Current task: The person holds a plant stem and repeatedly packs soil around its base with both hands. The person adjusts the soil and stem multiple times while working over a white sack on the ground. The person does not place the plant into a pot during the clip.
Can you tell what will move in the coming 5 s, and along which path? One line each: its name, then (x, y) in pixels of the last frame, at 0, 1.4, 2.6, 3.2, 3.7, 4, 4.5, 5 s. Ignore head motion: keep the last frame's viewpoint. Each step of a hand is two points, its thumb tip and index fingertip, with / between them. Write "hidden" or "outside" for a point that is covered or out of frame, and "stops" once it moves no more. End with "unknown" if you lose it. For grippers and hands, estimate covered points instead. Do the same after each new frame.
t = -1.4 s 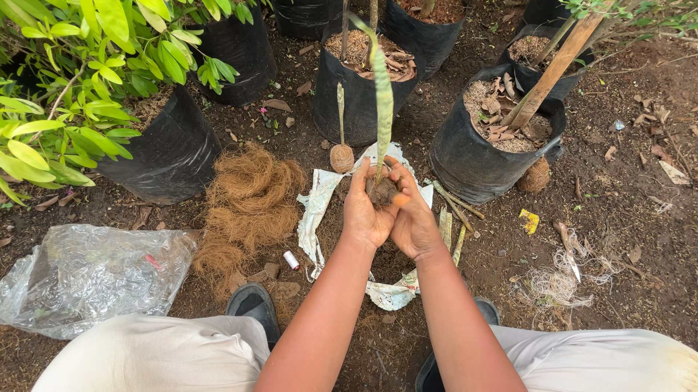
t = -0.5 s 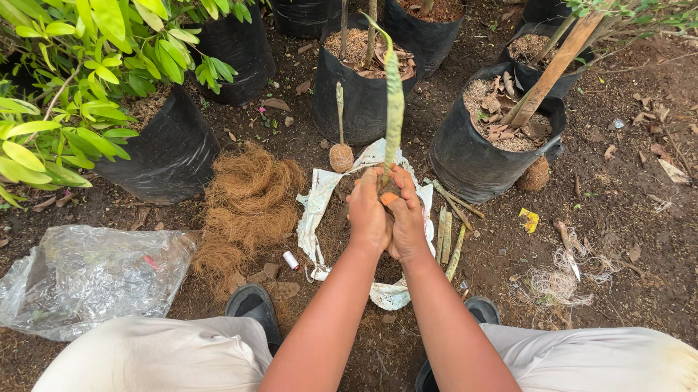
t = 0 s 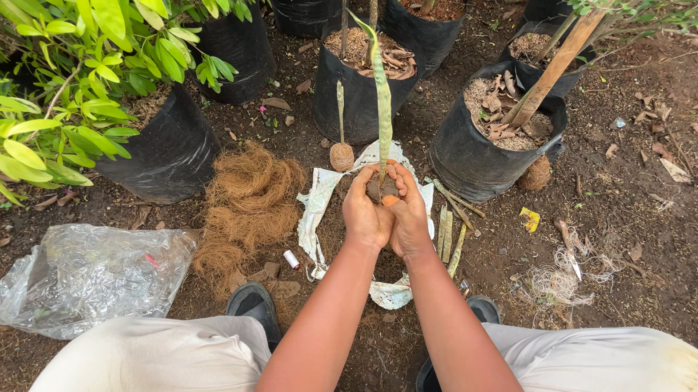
snake plant cutting with soil ball: (385, 136) (380, 141) (388, 161) (397, 165) (390, 180) (402, 191) (370, 180) (394, 193)
left hand: (368, 169)/(385, 168) (366, 169)/(387, 168) (380, 183)/(390, 178) (406, 190)/(407, 187) (412, 200)/(404, 201) (419, 208)/(407, 207) (390, 189)/(386, 192) (405, 206)/(404, 195)
right hand: (385, 197)/(390, 161) (384, 185)/(379, 176) (421, 174)/(387, 174) (414, 186)/(399, 185) (422, 183)/(411, 196) (413, 195)/(405, 188) (408, 189)/(394, 190) (407, 188)/(397, 190)

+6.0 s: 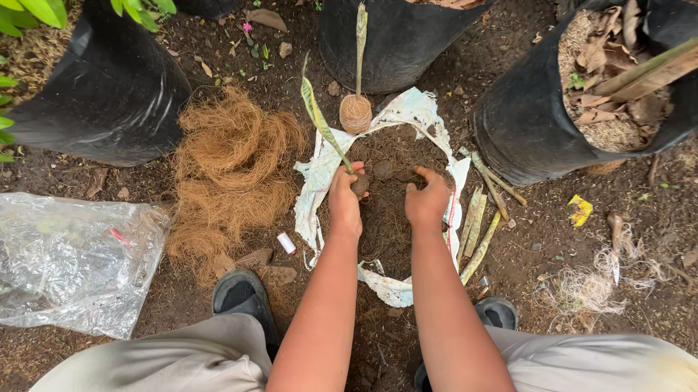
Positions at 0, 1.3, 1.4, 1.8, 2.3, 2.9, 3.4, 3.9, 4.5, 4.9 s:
snake plant cutting with soil ball: (334, 144) (375, 133) (379, 136) (407, 143) (446, 149) (436, 141) (431, 142) (445, 144) (425, 149) (438, 149)
left hand: (352, 175)/(362, 165) (373, 183)/(388, 172) (371, 187)/(384, 176) (376, 189)/(400, 177) (422, 197)/(429, 181) (420, 196)/(422, 172) (403, 188)/(418, 173) (416, 205)/(425, 180) (421, 201)/(410, 184) (412, 197)/(425, 191)
right hand: (410, 186)/(416, 170) (428, 193)/(425, 180) (435, 192)/(431, 181) (446, 209)/(440, 190) (440, 205)/(437, 203) (439, 206)/(443, 189) (464, 201)/(471, 171) (445, 215)/(444, 202) (431, 206)/(450, 198) (428, 207)/(451, 191)

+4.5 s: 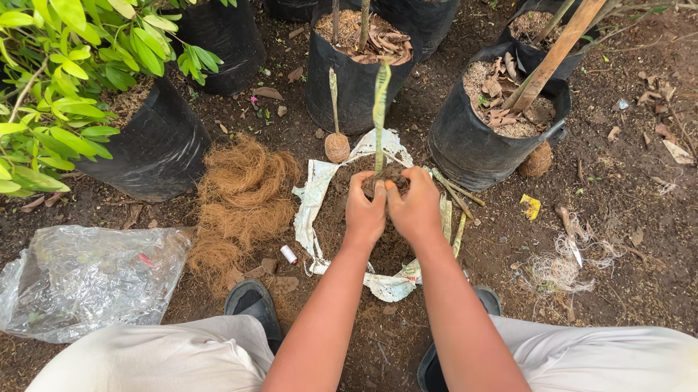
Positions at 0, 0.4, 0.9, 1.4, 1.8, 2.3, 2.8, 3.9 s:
snake plant cutting with soil ball: (378, 144) (386, 141) (406, 140) (417, 141) (387, 135) (367, 135) (353, 130) (394, 132)
left hand: (383, 182)/(375, 174) (374, 178)/(385, 176) (383, 178)/(392, 181) (386, 178)/(399, 184) (370, 173)/(387, 178) (356, 171)/(376, 174) (366, 159)/(375, 162) (369, 158)/(398, 165)
right hand: (389, 183)/(402, 176) (385, 178)/(403, 172) (390, 178)/(396, 178) (399, 179)/(393, 183) (392, 172)/(399, 174) (414, 165)/(407, 177) (411, 187)/(412, 198) (393, 170)/(383, 191)

